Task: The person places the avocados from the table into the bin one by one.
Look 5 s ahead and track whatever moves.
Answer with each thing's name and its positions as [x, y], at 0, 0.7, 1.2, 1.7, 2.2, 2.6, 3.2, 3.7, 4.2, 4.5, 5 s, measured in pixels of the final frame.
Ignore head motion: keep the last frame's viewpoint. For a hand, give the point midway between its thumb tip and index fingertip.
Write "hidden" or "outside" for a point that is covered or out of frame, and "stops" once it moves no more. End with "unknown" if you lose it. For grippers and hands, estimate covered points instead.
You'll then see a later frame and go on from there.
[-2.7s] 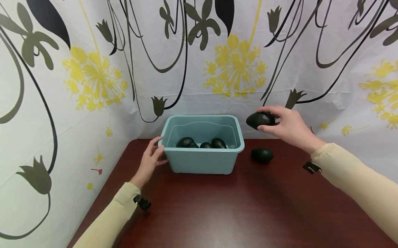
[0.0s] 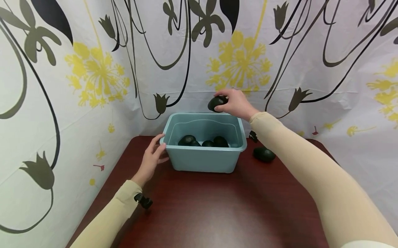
dark green avocado: [218, 104] [198, 141] stops
right hand: [218, 103] [226, 110] [241, 110] [252, 114] [261, 123] [265, 133] [268, 148] [270, 152] [269, 153] [268, 153] [266, 152]

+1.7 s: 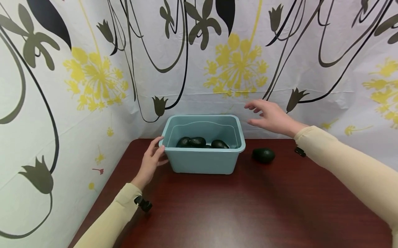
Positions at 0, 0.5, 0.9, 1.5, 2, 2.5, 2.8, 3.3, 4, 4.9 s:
right hand: [249, 115] [259, 124] [263, 134] [267, 148] [269, 153] [268, 154] [267, 154] [264, 153] [261, 154] [265, 155]

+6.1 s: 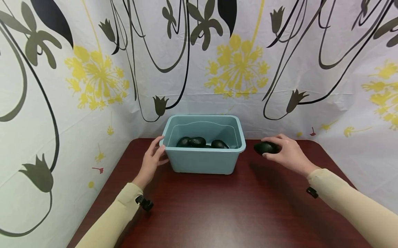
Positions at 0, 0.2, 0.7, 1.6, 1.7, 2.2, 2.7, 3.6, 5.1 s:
dark green avocado: [267, 148] [267, 147] [268, 141] [263, 129] [262, 127] [253, 118] [244, 110] [232, 104] [212, 140]
right hand: [266, 148] [267, 147] [269, 141] [265, 128] [264, 127] [256, 116] [247, 108] [234, 102] [222, 116]

